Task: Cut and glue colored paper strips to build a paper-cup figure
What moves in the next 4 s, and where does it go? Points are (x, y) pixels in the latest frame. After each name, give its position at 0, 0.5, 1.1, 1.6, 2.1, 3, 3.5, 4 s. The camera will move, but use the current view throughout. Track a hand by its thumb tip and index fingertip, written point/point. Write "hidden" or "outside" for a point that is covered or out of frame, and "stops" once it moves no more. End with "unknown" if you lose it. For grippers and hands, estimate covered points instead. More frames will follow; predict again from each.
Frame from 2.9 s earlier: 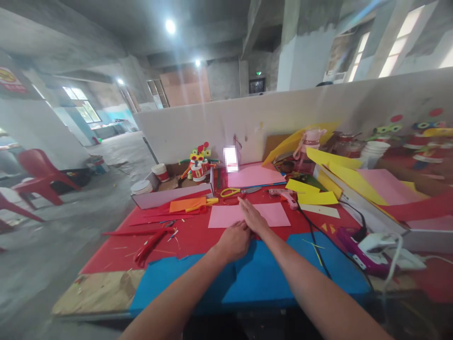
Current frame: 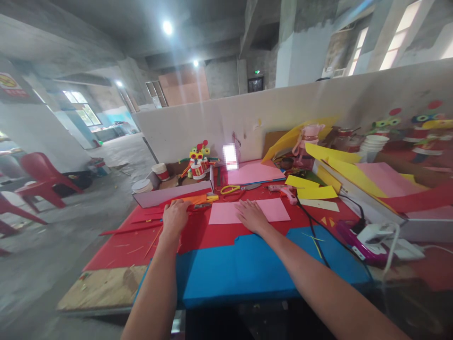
red utility knife: (190, 209) (193, 208) (192, 218) (190, 224) (191, 225) (193, 225) (194, 228) (201, 228)
left hand: (187, 211)/(192, 206) (187, 209)/(192, 206) (193, 219)/(199, 214) (192, 227)/(199, 220) (193, 228)/(200, 222) (193, 229)/(200, 223) (195, 231)/(203, 223) (201, 231)/(208, 224)

